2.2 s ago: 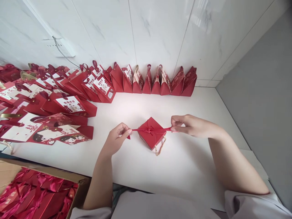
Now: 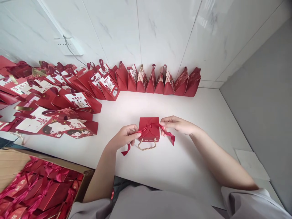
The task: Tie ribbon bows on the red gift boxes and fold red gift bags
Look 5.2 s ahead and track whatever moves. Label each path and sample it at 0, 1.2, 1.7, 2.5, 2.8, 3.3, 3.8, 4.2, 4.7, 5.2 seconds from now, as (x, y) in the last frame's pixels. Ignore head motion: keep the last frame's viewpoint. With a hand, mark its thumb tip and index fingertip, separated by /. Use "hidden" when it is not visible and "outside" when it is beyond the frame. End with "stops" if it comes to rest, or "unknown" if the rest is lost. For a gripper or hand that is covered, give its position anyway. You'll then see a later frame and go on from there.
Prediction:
left hand: (142, 133)/(137, 137) (135, 132)/(132, 142) (138, 122)/(144, 125) (139, 124)/(143, 129) (137, 122)/(137, 131) (137, 120)/(142, 120) (135, 126)/(133, 134) (140, 129)/(134, 135) (137, 133)/(133, 138) (135, 130)/(138, 134)
right hand: (161, 124)/(162, 132) (161, 129)/(164, 135) (161, 121)/(161, 127) (157, 122)/(160, 129) (159, 122)/(160, 127) (158, 120)/(158, 126) (160, 122)/(163, 126) (159, 124)/(162, 130) stops

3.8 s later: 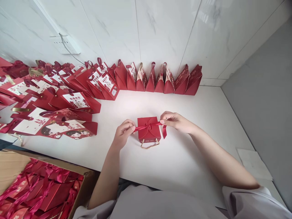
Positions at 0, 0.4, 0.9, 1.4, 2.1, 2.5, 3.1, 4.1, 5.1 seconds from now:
left hand: (135, 127)/(133, 135) (141, 129)/(134, 136) (138, 133)/(134, 138) (135, 130)/(138, 134) (142, 122)/(143, 126) (147, 123)/(147, 125) (147, 123)/(149, 124) (147, 125)/(149, 121) (146, 122)/(147, 124)
right hand: (161, 122)/(163, 126) (160, 124)/(163, 130) (161, 126)/(162, 130) (161, 124)/(162, 129) (162, 123)/(162, 128) (161, 125)/(158, 127) (150, 121)/(145, 121) (148, 125)/(150, 116) (151, 124)/(151, 125)

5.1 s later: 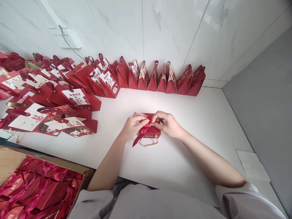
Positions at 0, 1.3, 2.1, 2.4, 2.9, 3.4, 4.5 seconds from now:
left hand: (148, 121)/(149, 123) (147, 125)/(151, 125) (147, 125)/(149, 129) (145, 126)/(143, 124) (145, 126)/(148, 124) (140, 127)/(136, 131) (140, 127)/(133, 136)
right hand: (153, 123)/(154, 124) (158, 119)/(152, 117) (150, 126)/(150, 126) (150, 127)/(150, 127) (151, 124)/(150, 127) (156, 125)/(159, 126) (159, 126)/(164, 130)

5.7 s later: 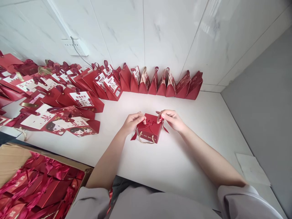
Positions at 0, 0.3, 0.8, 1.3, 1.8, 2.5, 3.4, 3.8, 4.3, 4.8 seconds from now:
left hand: (144, 117)/(145, 124) (148, 128)/(145, 130) (149, 124)/(146, 127) (126, 114)/(128, 127) (141, 131)/(140, 137) (143, 123)/(143, 126) (147, 117)/(146, 123) (147, 119)/(147, 124) (146, 121)/(146, 126) (145, 120)/(146, 124)
right hand: (161, 115)/(161, 121) (158, 119)/(158, 125) (157, 119)/(158, 124) (157, 119)/(158, 124) (156, 119)/(157, 125) (157, 118)/(158, 124) (161, 122)/(163, 130) (161, 125)/(161, 126) (157, 121)/(157, 125) (157, 124)/(158, 130)

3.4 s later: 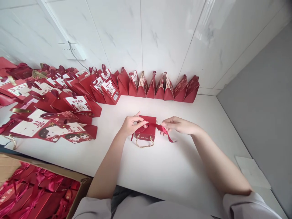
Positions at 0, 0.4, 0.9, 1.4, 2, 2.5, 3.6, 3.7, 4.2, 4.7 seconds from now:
right hand: (161, 126)/(163, 135) (161, 130)/(161, 131) (156, 126)/(157, 130) (157, 129)/(158, 134) (155, 123)/(153, 128) (153, 126)/(150, 129) (150, 128)/(153, 126) (150, 128)/(153, 122) (151, 127)/(150, 119) (150, 127)/(151, 120)

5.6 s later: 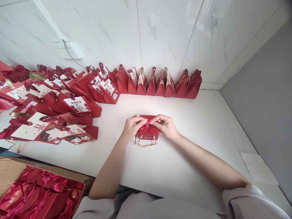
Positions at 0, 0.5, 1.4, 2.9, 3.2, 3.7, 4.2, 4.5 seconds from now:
left hand: (147, 120)/(148, 123) (145, 122)/(147, 122) (148, 127)/(150, 124) (146, 125)/(149, 128) (147, 130)/(149, 126) (147, 129)/(149, 127) (147, 128)/(149, 126) (146, 125)/(150, 125)
right hand: (151, 123)/(151, 124) (150, 124)/(152, 124) (149, 126)/(150, 121) (149, 129)/(149, 130) (150, 129)/(148, 130) (153, 125)/(152, 126) (151, 127)/(151, 126) (151, 128)/(151, 127)

